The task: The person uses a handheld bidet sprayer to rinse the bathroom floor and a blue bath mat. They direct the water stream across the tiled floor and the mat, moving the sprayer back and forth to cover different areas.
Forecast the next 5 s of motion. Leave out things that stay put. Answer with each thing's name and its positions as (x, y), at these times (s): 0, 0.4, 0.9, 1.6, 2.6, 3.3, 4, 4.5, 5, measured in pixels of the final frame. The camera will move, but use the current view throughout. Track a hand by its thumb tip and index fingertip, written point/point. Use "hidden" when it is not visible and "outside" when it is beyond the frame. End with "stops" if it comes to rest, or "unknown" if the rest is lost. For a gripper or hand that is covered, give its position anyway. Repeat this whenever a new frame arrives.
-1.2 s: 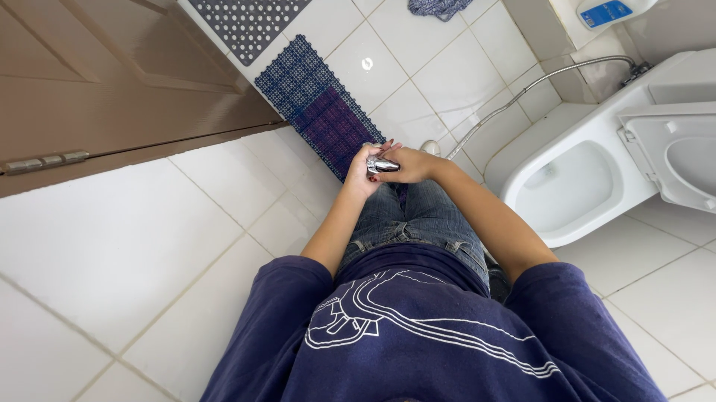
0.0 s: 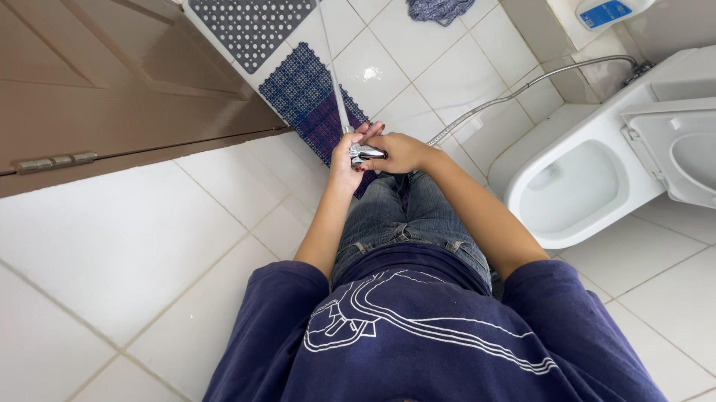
chrome handheld bidet sprayer: (364, 152) (381, 165) (375, 159) (374, 161) (369, 158) (359, 150) (377, 149) (410, 165) (425, 162)
left hand: (358, 135)/(367, 128) (377, 147)/(387, 140) (369, 140)/(378, 134) (368, 143)/(375, 136) (363, 142)/(370, 132) (352, 134)/(358, 124) (372, 132)/(380, 124) (407, 148)/(418, 141) (425, 143)/(437, 137)
right hand: (365, 171)/(362, 153) (381, 183)/(379, 167) (375, 177)/(374, 162) (375, 179)/(375, 165) (372, 178)/(370, 165) (365, 171)/(361, 155) (380, 170)/(380, 156) (410, 185)/(408, 174) (419, 183)/(424, 166)

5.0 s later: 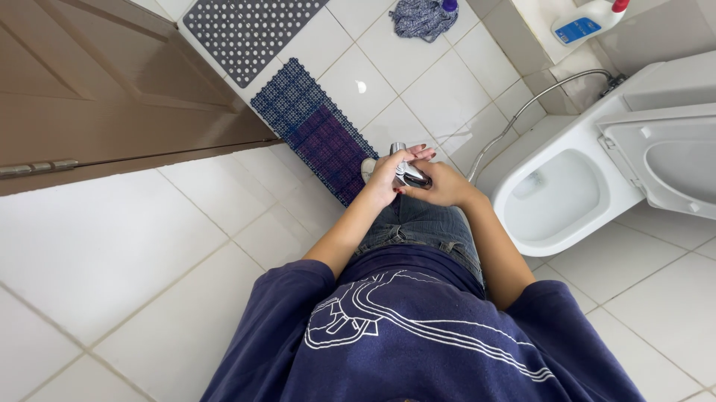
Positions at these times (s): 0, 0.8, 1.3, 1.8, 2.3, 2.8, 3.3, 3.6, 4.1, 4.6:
chrome handheld bidet sprayer: (409, 173) (387, 153) (361, 149) (384, 153) (510, 161) outside outside outside outside outside
left hand: (409, 155)/(421, 150) (388, 135)/(400, 128) (357, 130)/(369, 118) (385, 132)/(396, 122) (471, 130)/(479, 134) (579, 95)/(576, 102) (615, 58)/(611, 69) (625, 46)/(625, 56) (617, 45)/(620, 50) (601, 41)/(602, 46)
right hand: (404, 194)/(409, 178) (389, 172)/(390, 161) (364, 169)/(361, 153) (382, 180)/(388, 159) (487, 173)/(489, 172) (693, 56)/(703, 80) outside outside outside outside

